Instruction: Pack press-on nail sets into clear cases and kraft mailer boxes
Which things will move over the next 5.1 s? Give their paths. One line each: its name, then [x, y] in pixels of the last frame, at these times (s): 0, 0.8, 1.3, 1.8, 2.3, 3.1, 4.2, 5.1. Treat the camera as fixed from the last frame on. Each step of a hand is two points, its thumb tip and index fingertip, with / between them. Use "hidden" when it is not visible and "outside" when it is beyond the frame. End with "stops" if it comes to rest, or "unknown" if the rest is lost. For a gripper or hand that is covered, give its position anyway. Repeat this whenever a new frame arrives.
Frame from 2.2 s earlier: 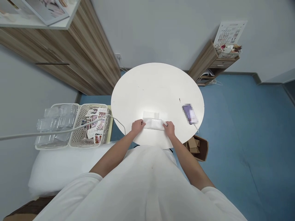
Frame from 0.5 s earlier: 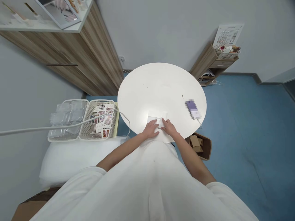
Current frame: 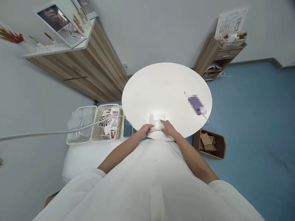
right hand: [162, 129]/[161, 120] [161, 129]/[160, 121] [161, 124]/[161, 121] [164, 128]/[162, 120] [163, 132]/[159, 122] [165, 120]/[165, 116] [165, 129]/[167, 121] [160, 123]/[161, 119]

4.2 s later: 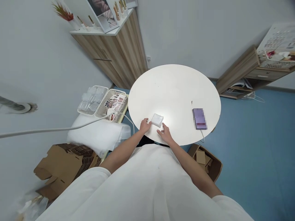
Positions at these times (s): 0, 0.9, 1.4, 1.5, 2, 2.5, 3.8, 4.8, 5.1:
white foam-wrapped nail case: [157, 120] [155, 117] [139, 105] [137, 103] [134, 98] stops
kraft mailer box: [59, 169] [59, 169] [59, 169] [59, 169] [59, 169] [59, 169] hidden [75, 162] [77, 160]
left hand: [151, 122]/[149, 120] [151, 120]/[151, 118] [137, 110]/[136, 107] [135, 108]/[134, 105] [133, 104]/[131, 100] [133, 105]/[131, 100] [131, 126]/[131, 124] [81, 173]/[77, 172] [81, 174]/[80, 172]
right hand: [158, 130]/[163, 123] [155, 123]/[158, 120] [140, 111]/[143, 108] [138, 109]/[141, 106] [135, 104]/[138, 101] [133, 105]/[137, 100] [145, 127]/[145, 125] [81, 159]/[80, 152] [85, 151]/[85, 148]

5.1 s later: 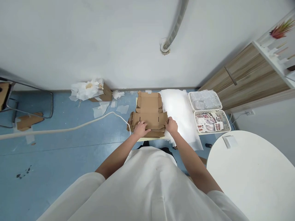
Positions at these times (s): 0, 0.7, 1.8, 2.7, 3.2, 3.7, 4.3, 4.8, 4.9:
kraft mailer box: [150, 114] [151, 111] [169, 126] [243, 193] [248, 195] [250, 194] [243, 191] [248, 192] [247, 193]
left hand: [150, 130]/[148, 125] [147, 123]/[147, 125] [151, 133]/[152, 129] [212, 166]/[212, 164] [218, 167]/[221, 163] [214, 179]/[219, 179] [212, 177]/[217, 180] [218, 180]/[236, 181] [217, 180]/[236, 181]
right hand: [167, 122]/[167, 120] [151, 135]/[153, 130] [186, 141]/[188, 134] outside/[235, 213] [235, 219]/[239, 218] [238, 219]/outside [252, 206]/[247, 204] [247, 204]/[243, 203] [246, 205]/[241, 203]

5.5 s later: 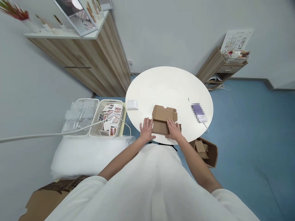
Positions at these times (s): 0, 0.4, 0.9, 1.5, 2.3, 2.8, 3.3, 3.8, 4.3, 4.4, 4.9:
kraft mailer box: [164, 121] [162, 122] [160, 122] [158, 124] [159, 125] [162, 125] [161, 125] [161, 124] [163, 122] [163, 123] [168, 114]
left hand: [154, 137]/[151, 120] [146, 130]/[143, 122] [148, 129]/[147, 124] [148, 131]/[148, 127] [153, 141]/[152, 122] [155, 140]/[153, 122] [156, 141]/[154, 122] [156, 141]/[154, 122] [158, 139]/[151, 123] [158, 137]/[152, 127] [162, 127]/[159, 120]
right hand: [166, 136]/[166, 120] [164, 137]/[166, 121] [160, 136]/[164, 120] [161, 142]/[161, 122] [162, 141]/[162, 123] [179, 137]/[185, 131] [170, 133]/[171, 130] [171, 133]/[171, 132] [171, 134]/[174, 129] [172, 135]/[175, 130] [176, 129]/[177, 123]

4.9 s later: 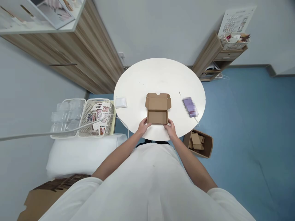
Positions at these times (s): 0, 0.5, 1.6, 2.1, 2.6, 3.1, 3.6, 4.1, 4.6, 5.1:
white foam-wrapped nail case: [121, 103] [121, 103] [121, 103] [131, 107] [157, 113] [157, 116] [156, 115] [156, 115] hidden hidden
kraft mailer box: [158, 110] [158, 108] [158, 108] [158, 108] [158, 108] [158, 108] [158, 108] [157, 107] [157, 115] [157, 116]
left hand: [151, 124]/[149, 117] [146, 123]/[142, 117] [117, 106]/[120, 105] [126, 112]/[129, 109] [157, 118]/[155, 119] [159, 123]/[154, 118] [142, 99]/[144, 105] [143, 99]/[149, 102] [146, 110]/[150, 111] [153, 121]/[151, 117]
right hand: [165, 125]/[167, 119] [169, 124]/[173, 117] [126, 106]/[128, 105] [136, 109]/[138, 108] [162, 119]/[161, 116] [161, 122]/[159, 119] [178, 101]/[172, 106] [176, 97]/[165, 101] [171, 111]/[166, 110] [165, 121]/[165, 117]

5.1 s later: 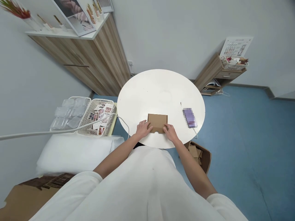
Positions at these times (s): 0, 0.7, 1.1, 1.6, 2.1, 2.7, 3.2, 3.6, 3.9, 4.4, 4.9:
kraft mailer box: [157, 123] [157, 123] [157, 121] [158, 119] [158, 120] [158, 120] [157, 121] [155, 126] [154, 128] [153, 131] [169, 139]
left hand: [152, 127]/[151, 123] [150, 136]/[148, 121] [148, 125]/[148, 118] [148, 118]/[149, 116] [148, 120]/[149, 114] [146, 112]/[147, 114] [149, 119]/[150, 119] [146, 131]/[146, 124] [145, 134]/[142, 125] [147, 135]/[145, 124] [162, 142]/[162, 130]
right hand: [164, 128]/[164, 125] [164, 136]/[167, 126] [168, 126]/[167, 120] [169, 115]/[170, 122] [169, 115]/[168, 121] [171, 116]/[168, 117] [167, 120]/[165, 119] [164, 134]/[165, 126] [160, 137]/[168, 129] [157, 139]/[164, 131] [176, 148]/[181, 144]

